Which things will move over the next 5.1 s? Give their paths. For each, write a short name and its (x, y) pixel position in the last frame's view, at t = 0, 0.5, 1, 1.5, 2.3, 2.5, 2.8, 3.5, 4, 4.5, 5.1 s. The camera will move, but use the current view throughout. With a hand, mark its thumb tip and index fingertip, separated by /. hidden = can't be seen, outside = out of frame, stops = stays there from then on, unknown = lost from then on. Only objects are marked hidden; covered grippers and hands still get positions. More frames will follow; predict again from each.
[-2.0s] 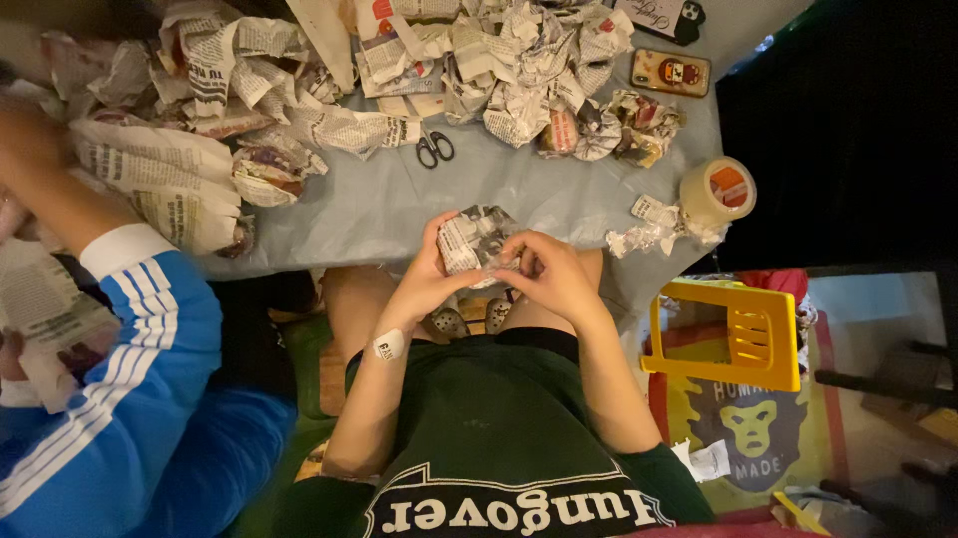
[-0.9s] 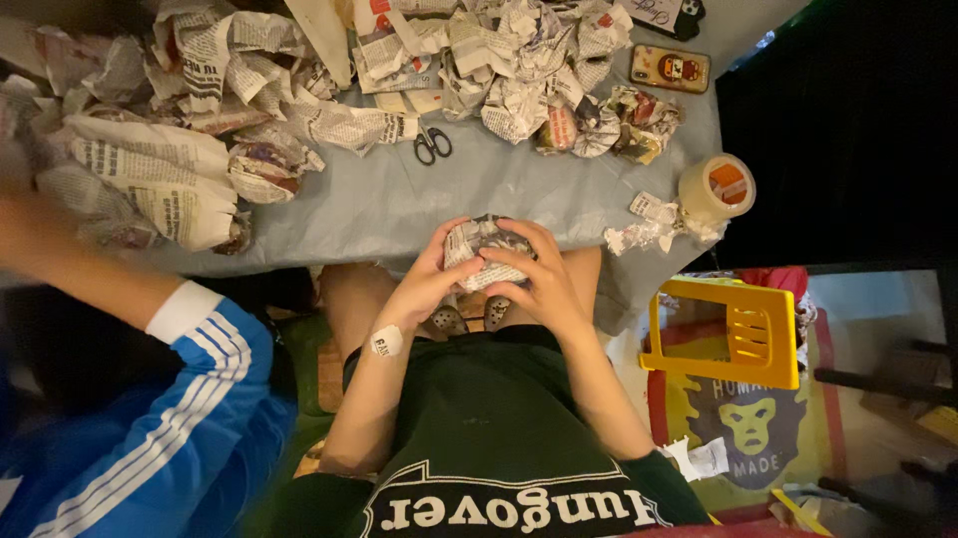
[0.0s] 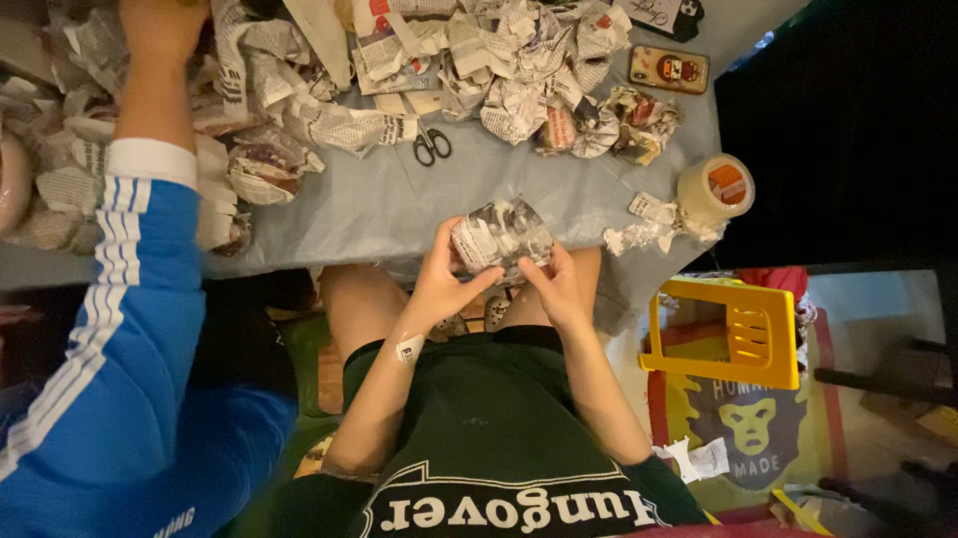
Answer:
black-and-white newspaper-wrapped bundle: (500, 241) (513, 249) (504, 267) (495, 267) (492, 280) (487, 280) (419, 269) (273, 287) (400, 270) (437, 280) (436, 291)
left hand: (499, 270)/(475, 221) (502, 294)/(491, 230) (496, 265)/(497, 236) (484, 258)/(490, 233) (479, 253)/(490, 247) (474, 250)/(487, 247) (411, 253)/(408, 245) (231, 286)/(237, 277) (376, 256)/(376, 252) (418, 263)/(427, 254) (420, 258)/(424, 262)
right hand: (523, 262)/(527, 234) (532, 247)/(540, 214) (515, 257)/(515, 227) (510, 257)/(516, 229) (506, 252)/(492, 239) (492, 253)/(491, 239) (423, 266)/(418, 235) (367, 262)/(365, 252) (425, 263)/(433, 245) (427, 262)/(433, 238) (431, 274)/(423, 262)

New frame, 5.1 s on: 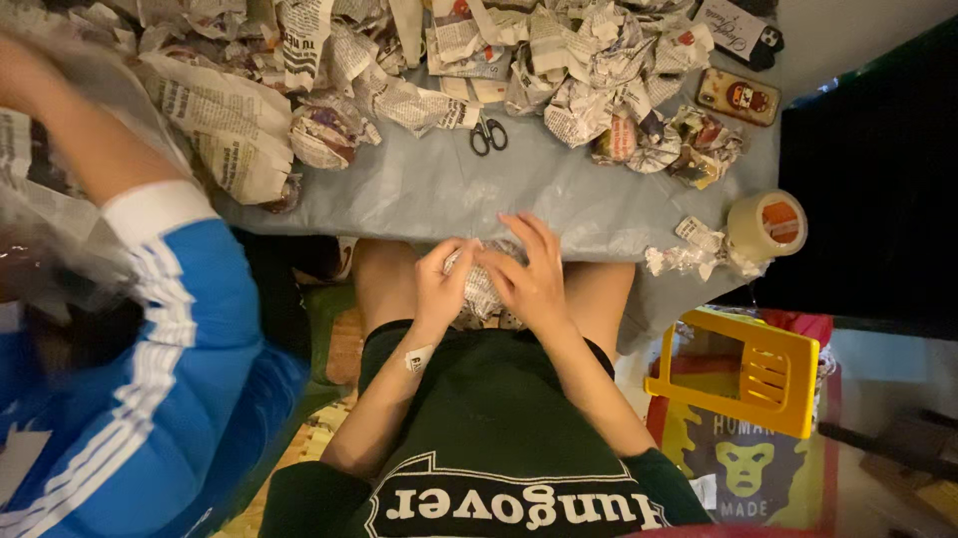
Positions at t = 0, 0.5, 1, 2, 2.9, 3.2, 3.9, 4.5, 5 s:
black-and-white newspaper-wrapped bundle: (482, 281) (495, 287) (501, 286) (603, 195) outside outside stops
colorful newspaper-wrapped bundle: (704, 148) (704, 148) (704, 148) (704, 148) (704, 148) (704, 148) (707, 145) (637, 207) (484, 253)
left hand: (473, 246)/(475, 250) (472, 251)/(476, 252) (485, 251)/(484, 249) (495, 247)/(504, 241) (446, 221)/(450, 215) (441, 230)/(445, 222) (444, 233)/(450, 225) (513, 226)/(517, 209) (487, 284)/(481, 230)
right hand: (485, 263)/(482, 249) (487, 281)/(494, 250) (501, 271)/(497, 252) (630, 200)/(640, 184) (645, 10)/outside (595, 31)/outside (680, 160)/(698, 143) (648, 231)/(653, 220) (519, 290)/(503, 268)

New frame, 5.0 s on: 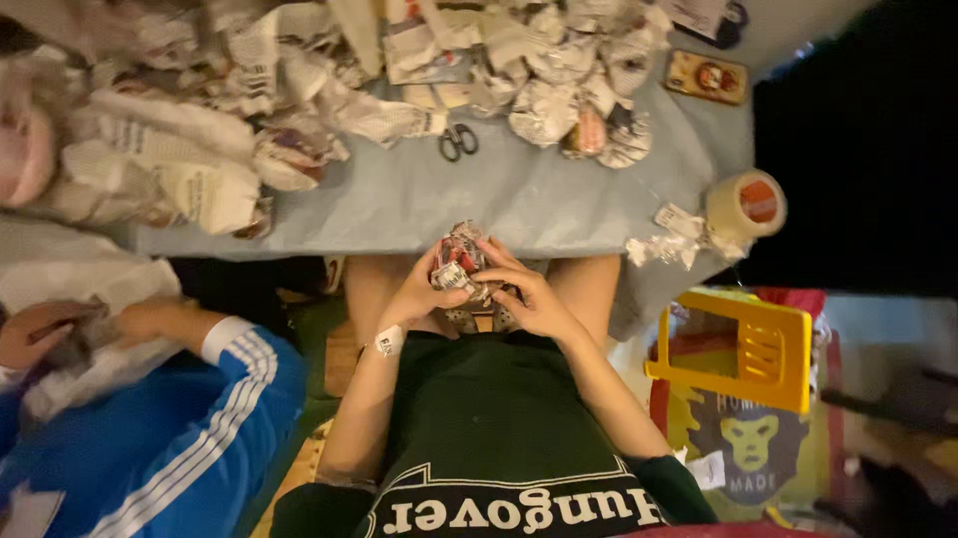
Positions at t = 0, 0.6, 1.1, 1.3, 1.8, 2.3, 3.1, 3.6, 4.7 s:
colorful newspaper-wrapped bundle: (461, 262) (429, 248) (349, 238) (342, 238) (328, 243) (320, 240) (320, 235) (412, 228) (456, 245)
left hand: (465, 293)/(456, 238) (444, 263)/(409, 224) (351, 248)/(314, 227) (344, 247)/(305, 227) (328, 251)/(291, 231) (318, 244)/(281, 227) (320, 245)/(278, 224) (427, 253)/(379, 217) (474, 272)/(423, 238)
right hand: (496, 298)/(477, 278) (467, 266)/(456, 221) outside outside outside outside outside (444, 260)/(454, 241) (495, 272)/(509, 260)

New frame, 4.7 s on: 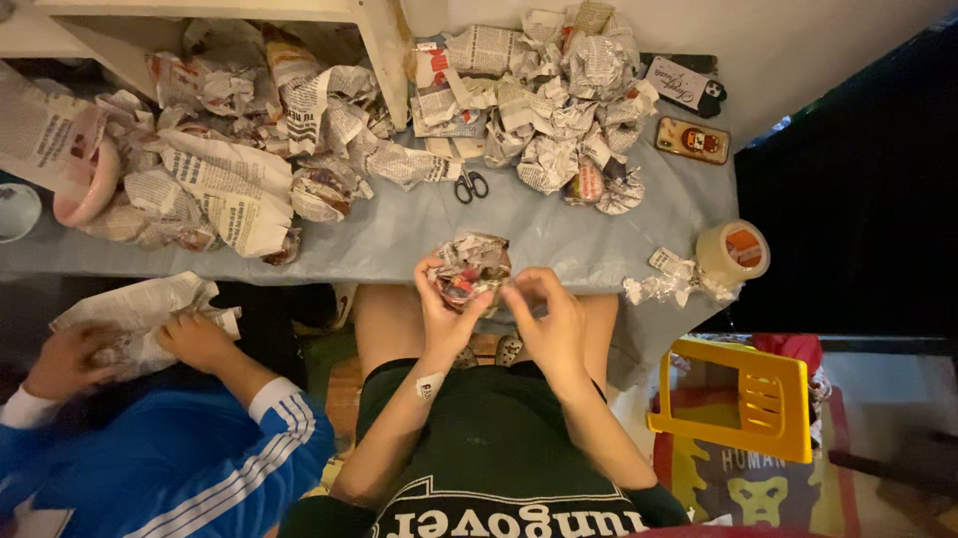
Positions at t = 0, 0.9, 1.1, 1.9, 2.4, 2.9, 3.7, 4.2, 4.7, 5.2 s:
colorful newspaper-wrapped bundle: (470, 271) (481, 285) (478, 282) (495, 283) (503, 291) (501, 294) (512, 279) (679, 158) (659, 144) (653, 149)
left hand: (486, 293)/(442, 261) (470, 295)/(456, 267) (477, 296)/(459, 266) (493, 300)/(479, 265) (479, 275)/(476, 239) (491, 281)/(494, 261) (493, 265)/(489, 240) (486, 235)/(476, 209) stops
right hand: (507, 288)/(519, 279) (509, 289)/(515, 245) (502, 289)/(505, 250) (506, 302)/(516, 258) (548, 269)/(517, 260) (516, 283)/(509, 257) (532, 276)/(529, 251) (687, 153)/(715, 141) (666, 142)/(693, 121) (554, 234)/(575, 208)

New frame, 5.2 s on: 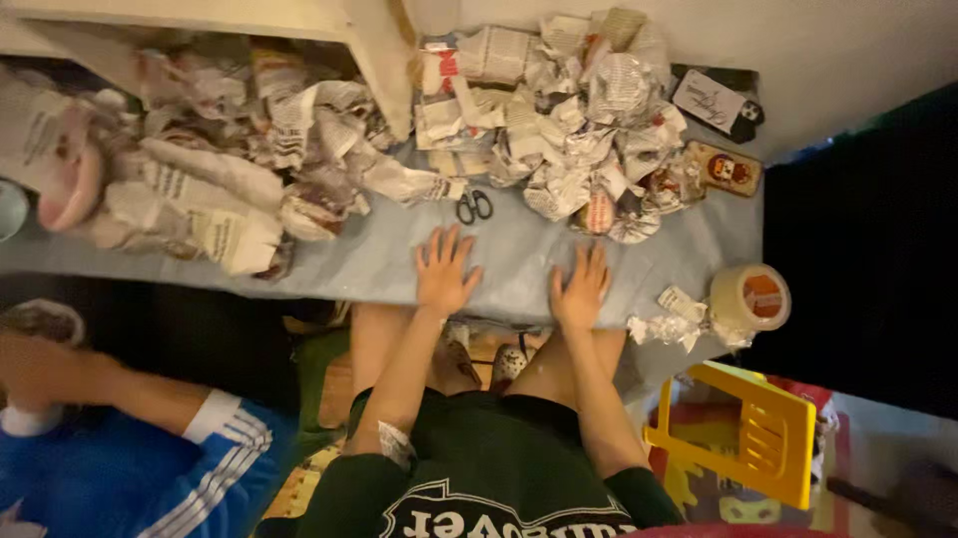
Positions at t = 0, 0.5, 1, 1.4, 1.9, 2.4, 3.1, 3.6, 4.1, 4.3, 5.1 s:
white cup with red band: hidden hidden hidden hidden outside outside (253, 9) (229, 20) (454, 260) (526, 271) (558, 254)
cream mug: hidden hidden hidden outside outside outside outside outside (356, 211) (459, 251) (498, 237)
left hand: (481, 271)/(470, 239) (395, 241)/(375, 205) (384, 250)/(385, 246) (316, 229)/(319, 216) (75, 27)/outside outside (108, 28)/outside outside (350, 242)/(342, 235) (454, 273)/(452, 264) (453, 138)/(453, 111)
right hand: (556, 269)/(582, 243) (554, 269)/(573, 249) (554, 270)/(570, 251) (517, 237)/(522, 233) (248, 84)/(210, 27) (265, 69)/(238, 27) (276, 17)/outside (249, 27)/outside (464, 251)/(468, 233) (534, 259)/(541, 244) (595, 252)/(589, 247)

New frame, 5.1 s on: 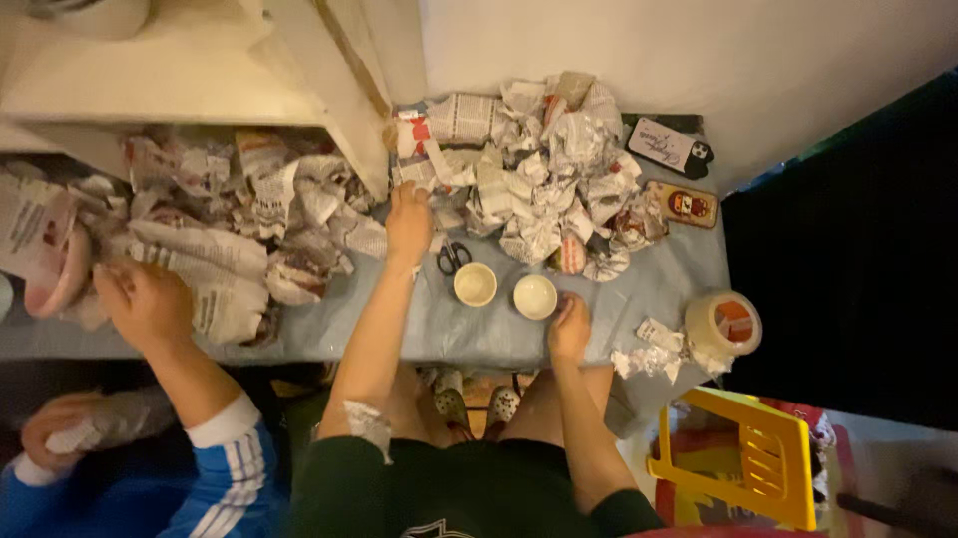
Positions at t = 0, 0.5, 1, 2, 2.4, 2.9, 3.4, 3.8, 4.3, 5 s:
cream mug: (474, 284) (474, 284) (474, 284) (474, 284) (474, 284) (481, 291) (544, 314) (424, 313) (413, 319) (395, 320)
newspaper sheet with red and blue print: (431, 164) (432, 146) (429, 259) (436, 321) (368, 274) (366, 325) (436, 323) (405, 316) (422, 300) (417, 291)
left hand: (427, 200)/(424, 176) (425, 175)/(404, 172) (409, 283)/(413, 294) (369, 352)/(354, 328) (307, 355)/(310, 336) (318, 368)/(314, 350) (393, 354)/(390, 336) (355, 352)/(352, 331) (366, 344)/(366, 325) (350, 335)/(347, 322)
right hand: (571, 294)/(565, 289) (569, 293)/(566, 290) (561, 314)/(561, 309) (513, 350)/(501, 335) (471, 291)/(481, 266) (477, 322)/(481, 315) (527, 355)/(531, 342) (426, 349)/(414, 340) (408, 352)/(407, 342) (397, 347)/(391, 338)

